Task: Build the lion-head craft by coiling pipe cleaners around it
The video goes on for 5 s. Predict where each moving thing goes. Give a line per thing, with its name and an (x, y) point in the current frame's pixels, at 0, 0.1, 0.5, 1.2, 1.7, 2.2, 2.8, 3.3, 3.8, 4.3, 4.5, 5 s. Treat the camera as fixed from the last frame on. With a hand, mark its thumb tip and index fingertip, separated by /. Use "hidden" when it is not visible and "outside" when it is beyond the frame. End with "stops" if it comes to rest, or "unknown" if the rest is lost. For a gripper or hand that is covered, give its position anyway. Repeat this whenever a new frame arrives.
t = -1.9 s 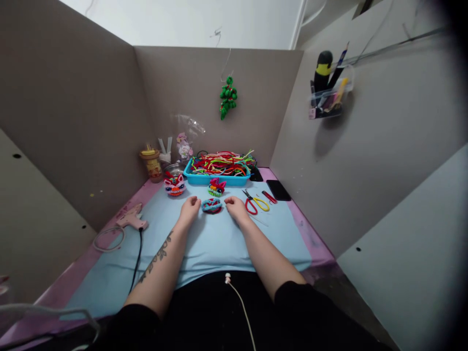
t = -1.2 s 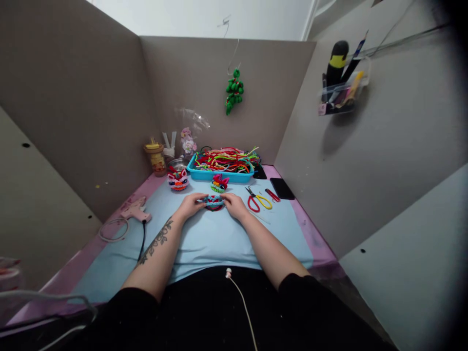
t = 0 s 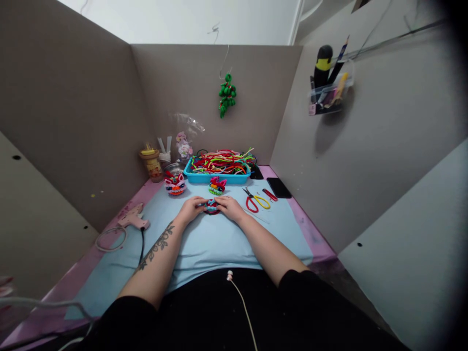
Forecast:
cream-white pipe cleaner: hidden hidden hidden hidden hidden hidden hidden (226, 146) (226, 165) (233, 171) (232, 173) (176, 182)
pale pink pipe cleaner: hidden hidden hidden hidden hidden hidden (239, 156) (239, 134) (229, 153) (232, 149) (246, 152) (232, 161)
left hand: (207, 207)/(209, 202) (207, 208)/(209, 202) (206, 207)/(207, 199) (206, 209)/(206, 199) (208, 212)/(211, 206) (198, 196)/(198, 204) (204, 200)/(205, 196) (203, 200)/(205, 198) (200, 193)/(202, 192) (233, 173)/(233, 168) (233, 169)/(236, 171) (167, 176)/(177, 175)
right hand: (217, 207)/(212, 200) (217, 207)/(212, 200) (220, 205)/(214, 196) (219, 206)/(214, 198) (219, 208)/(214, 199) (228, 181)/(228, 176) (244, 152)/(243, 148) (247, 133)/(249, 118) (233, 145)/(224, 136) (236, 149)/(226, 139) (259, 143)/(254, 134) (244, 144)/(246, 134)

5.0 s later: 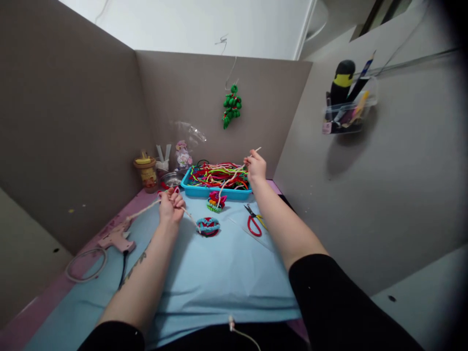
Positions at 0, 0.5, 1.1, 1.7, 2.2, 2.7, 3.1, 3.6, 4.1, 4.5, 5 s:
cream-white pipe cleaner: (170, 198) (174, 206) (174, 204) (193, 237) (194, 214) (177, 245) (176, 247) (172, 249) (177, 239) (177, 234) (169, 230)
pale pink pipe cleaner: (234, 175) (224, 183) hidden hidden hidden hidden hidden hidden hidden hidden hidden
left hand: (161, 190)/(172, 190) (157, 195)/(166, 193) (169, 198)/(178, 197) (179, 213)/(167, 195) (200, 212)/(202, 212) (205, 222)/(209, 220) (211, 226)/(214, 224) (212, 227)/(216, 226) (213, 229)/(215, 226) (211, 229)/(215, 225) (210, 225)/(209, 226)
right hand: (248, 158)/(251, 148) (232, 174)/(230, 171) (206, 228)/(203, 233) (214, 229)/(211, 232) (239, 224)/(238, 219) (225, 223)/(221, 221) (220, 225)/(217, 223) (219, 228)/(216, 222) (221, 224)/(217, 222) (220, 222)/(215, 220) (216, 226)/(212, 227)

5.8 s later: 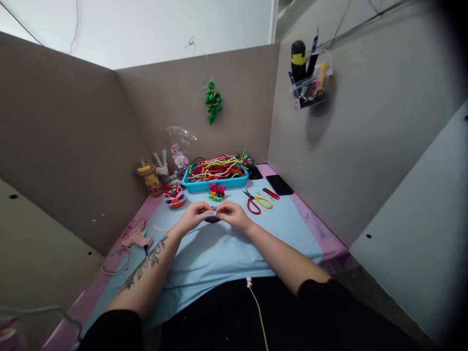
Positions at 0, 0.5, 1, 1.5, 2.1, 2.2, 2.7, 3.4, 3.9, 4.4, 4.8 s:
cream-white pipe cleaner: (187, 231) (163, 214) (167, 206) (179, 198) (166, 207) (164, 211) (177, 207) (210, 212) (216, 211) stops
left hand: (215, 213)/(212, 215) (215, 213)/(214, 217) (212, 212)/(210, 215) (206, 208)/(205, 211) (210, 219)/(209, 218) (211, 218)/(209, 220) (211, 218)/(212, 221) (217, 213)/(216, 215) (215, 212)/(217, 211) stops
right hand: (216, 215)/(215, 214) (222, 208)/(219, 206) (220, 212)/(216, 212) (215, 219)/(212, 220) (221, 215)/(216, 215) (220, 216)/(215, 216) (219, 219)/(215, 220) (222, 211)/(220, 214) (222, 209)/(219, 210) (218, 214)/(214, 214) (218, 212)/(218, 214)

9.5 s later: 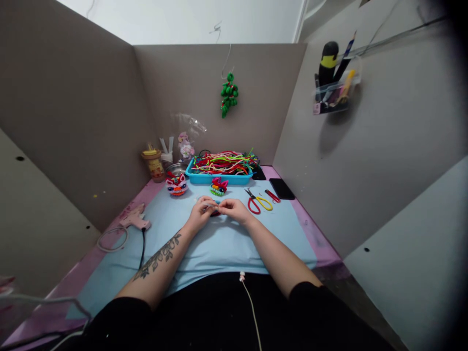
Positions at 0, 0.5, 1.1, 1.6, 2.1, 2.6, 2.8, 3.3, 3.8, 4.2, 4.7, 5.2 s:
right hand: (218, 210)/(218, 210) (217, 207)/(218, 210) (223, 201)/(222, 203) (224, 201)/(222, 201) (220, 204)/(220, 206) (218, 204)/(217, 209) (223, 200)/(221, 204) (223, 200)/(223, 203) (224, 202)/(224, 205) (223, 206)/(222, 207) (219, 206)/(216, 207) (226, 200)/(224, 202)

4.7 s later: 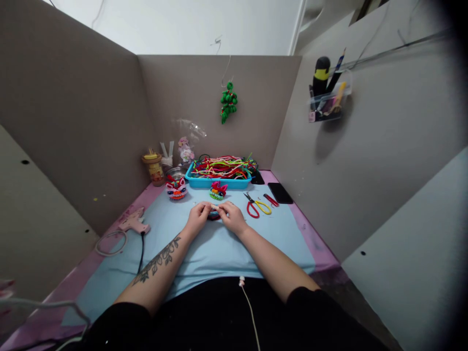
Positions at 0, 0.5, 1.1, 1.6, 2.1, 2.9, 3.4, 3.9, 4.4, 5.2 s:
right hand: (219, 210)/(216, 211) (226, 204)/(224, 206) (225, 205)/(225, 207) (226, 206)/(225, 208) (226, 208)/(224, 211) (224, 205)/(222, 207) (226, 205)/(225, 206) (221, 210)/(221, 210) stops

